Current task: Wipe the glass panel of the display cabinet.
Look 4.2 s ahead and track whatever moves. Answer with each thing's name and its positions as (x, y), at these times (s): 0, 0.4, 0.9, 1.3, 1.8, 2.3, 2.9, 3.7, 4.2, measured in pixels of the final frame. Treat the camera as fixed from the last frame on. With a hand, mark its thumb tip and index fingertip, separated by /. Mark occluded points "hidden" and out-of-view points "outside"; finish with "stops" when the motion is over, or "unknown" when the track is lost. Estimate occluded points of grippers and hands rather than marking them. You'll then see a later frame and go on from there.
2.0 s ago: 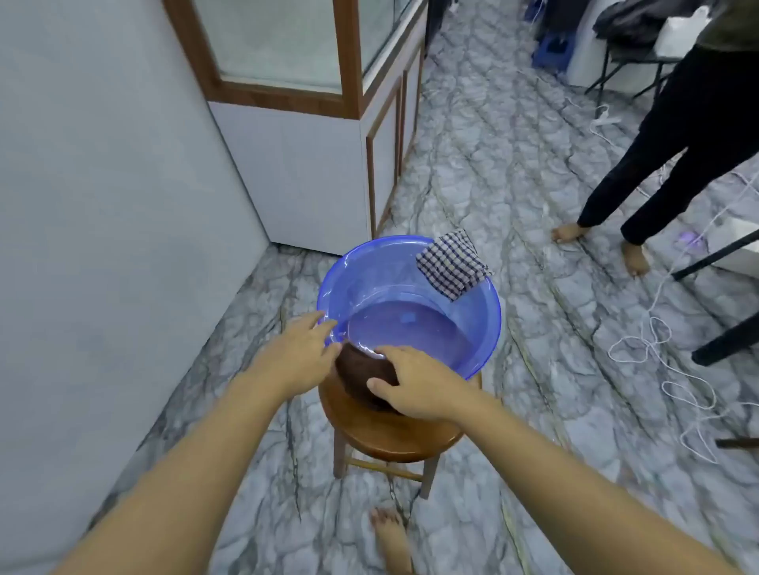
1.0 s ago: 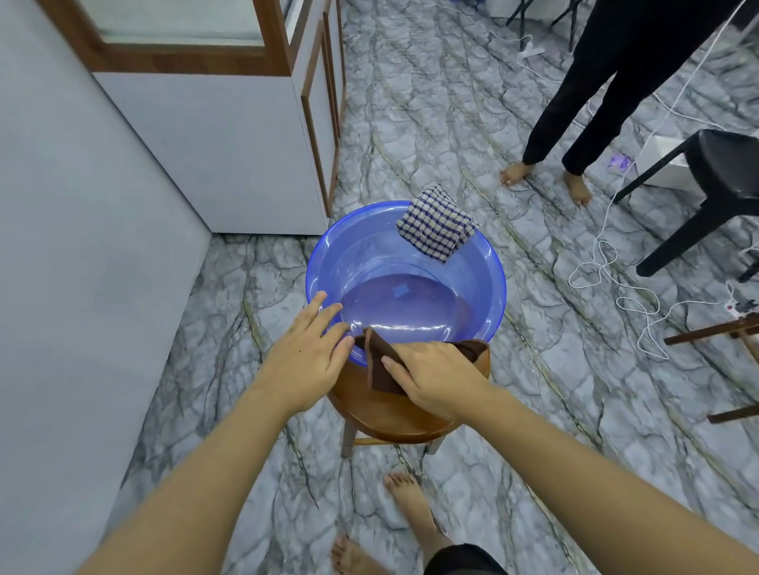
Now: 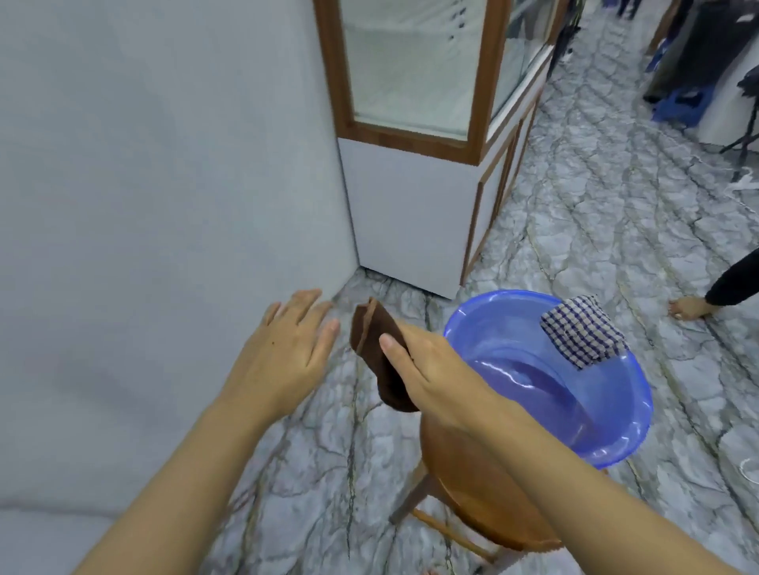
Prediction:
dark brown cloth: (384, 356) (104, 381) hidden hidden hidden hidden hidden hidden hidden
left hand: (331, 321)/(330, 305) outside unknown
right hand: (383, 334)/(396, 361) (75, 347)/(115, 376) unknown

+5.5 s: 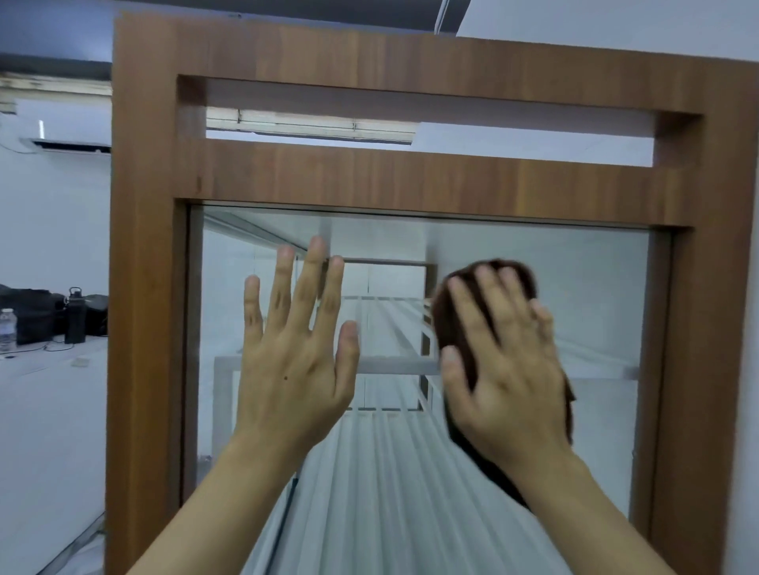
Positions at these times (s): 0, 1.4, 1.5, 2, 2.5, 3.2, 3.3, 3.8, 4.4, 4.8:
dark brown cloth: (500, 373) (560, 416) (620, 426) (621, 394) (616, 485) (570, 484) (553, 552) (497, 508) outside (390, 491)
left hand: (344, 316)/(326, 251) (450, 341)/(439, 280) (452, 347)/(439, 284) (453, 358)/(439, 295) (457, 394)/(443, 333) (444, 437)/(429, 377) (440, 442)/(425, 381) (392, 459)/(382, 399) (292, 464)/(281, 401) (262, 478)/(246, 417)
right hand: (462, 328)/(478, 267) (526, 394)/(531, 329) (565, 390)/(574, 327) (573, 344)/(587, 282) (569, 443)/(588, 379) (526, 454)/(546, 391) (511, 512)/(524, 447) (457, 494)/(470, 426) (366, 552)/(379, 480) (350, 461)/(377, 395)

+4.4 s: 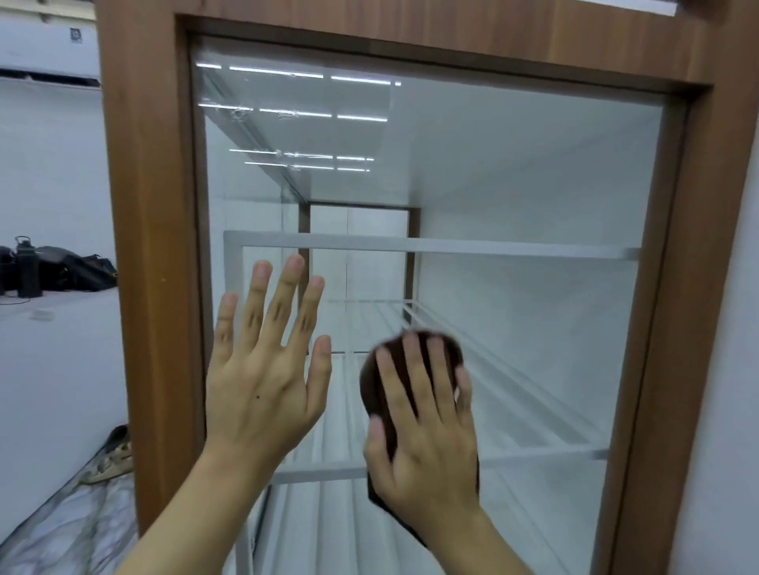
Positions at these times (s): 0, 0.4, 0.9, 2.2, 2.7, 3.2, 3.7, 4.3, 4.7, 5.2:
dark brown cloth: (419, 430) (414, 351) (351, 354) (320, 451) (314, 471) (345, 480) (326, 495) (350, 573) (375, 541) outside
left hand: (315, 331)/(301, 269) (285, 344)/(266, 282) (235, 361)/(210, 293) (210, 403)/(182, 337) (210, 460)/(178, 400) (211, 512)/(178, 452) (213, 517)/(182, 456) (220, 516)/(195, 450) (287, 531)/(249, 461) (353, 549)/(339, 493)
right hand: (387, 416)/(400, 348) (372, 329)/(399, 264) (316, 320)/(339, 250) (284, 423)/(292, 356) (267, 450)/(278, 382) (285, 465)/(302, 396) (268, 489)/(282, 414) (301, 558)/(303, 491) (327, 536)/(335, 467) (401, 561)/(404, 496)

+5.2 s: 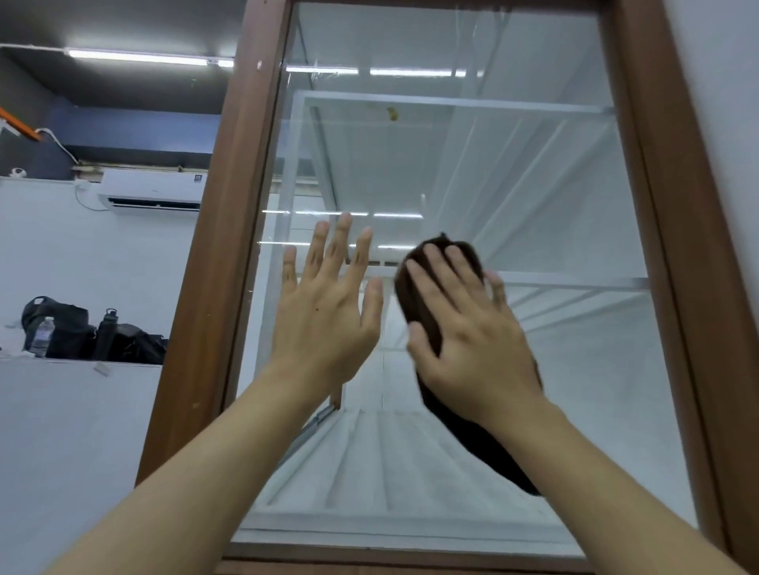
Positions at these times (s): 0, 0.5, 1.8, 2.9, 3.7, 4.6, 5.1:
dark brown cloth: (466, 359) (528, 349) (576, 336) (650, 471) (505, 454) (496, 382) (431, 392)
left hand: (375, 279)/(364, 221) (424, 281)/(411, 222) (499, 295)/(477, 242) (517, 371)/(496, 306) (426, 375)/(411, 311) (351, 382)/(344, 320) (301, 379)/(293, 313)
right hand: (425, 320)/(426, 261) (482, 315)/(479, 254) (530, 317)/(532, 254) (603, 466)/(598, 385) (467, 446)/(477, 364) (440, 343)/(471, 280) (389, 354)/(420, 285)

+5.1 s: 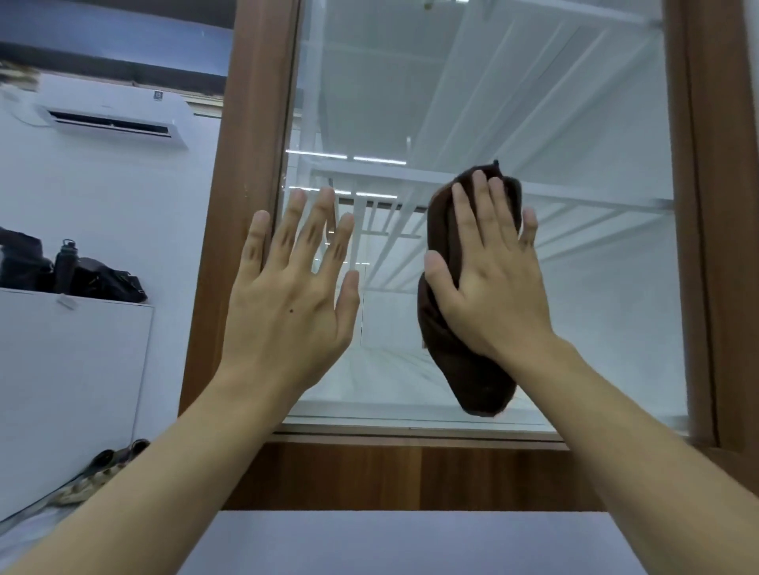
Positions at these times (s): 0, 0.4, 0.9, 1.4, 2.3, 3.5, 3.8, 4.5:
dark brown cloth: (472, 290) (434, 329) (412, 321) (344, 386) (466, 405) (661, 403) (557, 383) (439, 224)
left hand: (350, 270)/(340, 202) (300, 280)/(285, 204) (283, 289)/(268, 209) (270, 289)/(266, 213) (372, 363)/(340, 285) (516, 371)/(494, 296) (495, 363)/(475, 287) (378, 174)/(379, 117)
right hand: (436, 250)/(465, 186) (395, 300)/(416, 229) (364, 296)/(394, 225) (348, 418)/(298, 372) (489, 437)/(425, 419) (668, 431)/(624, 367) (548, 408)/(540, 334) (408, 214)/(415, 168)

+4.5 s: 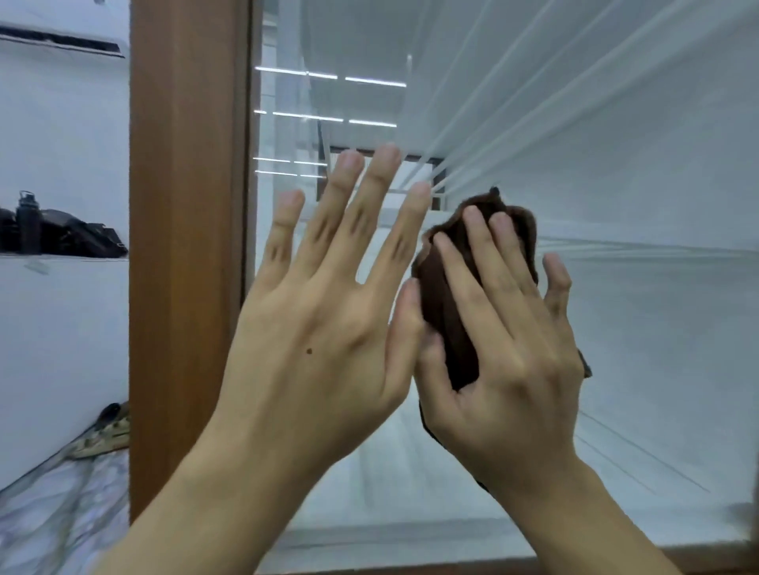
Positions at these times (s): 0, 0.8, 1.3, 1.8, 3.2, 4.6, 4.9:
dark brown cloth: (489, 332) outside outside outside (301, 67) (298, 64) (302, 85)
left hand: (400, 265)/(401, 162) outside outside outside (314, 88)/(317, 66) stops
right hand: (441, 308)/(454, 232) outside outside outside (311, 51)/(316, 25) (311, 52)/(316, 8) (314, 95)/(315, 62)

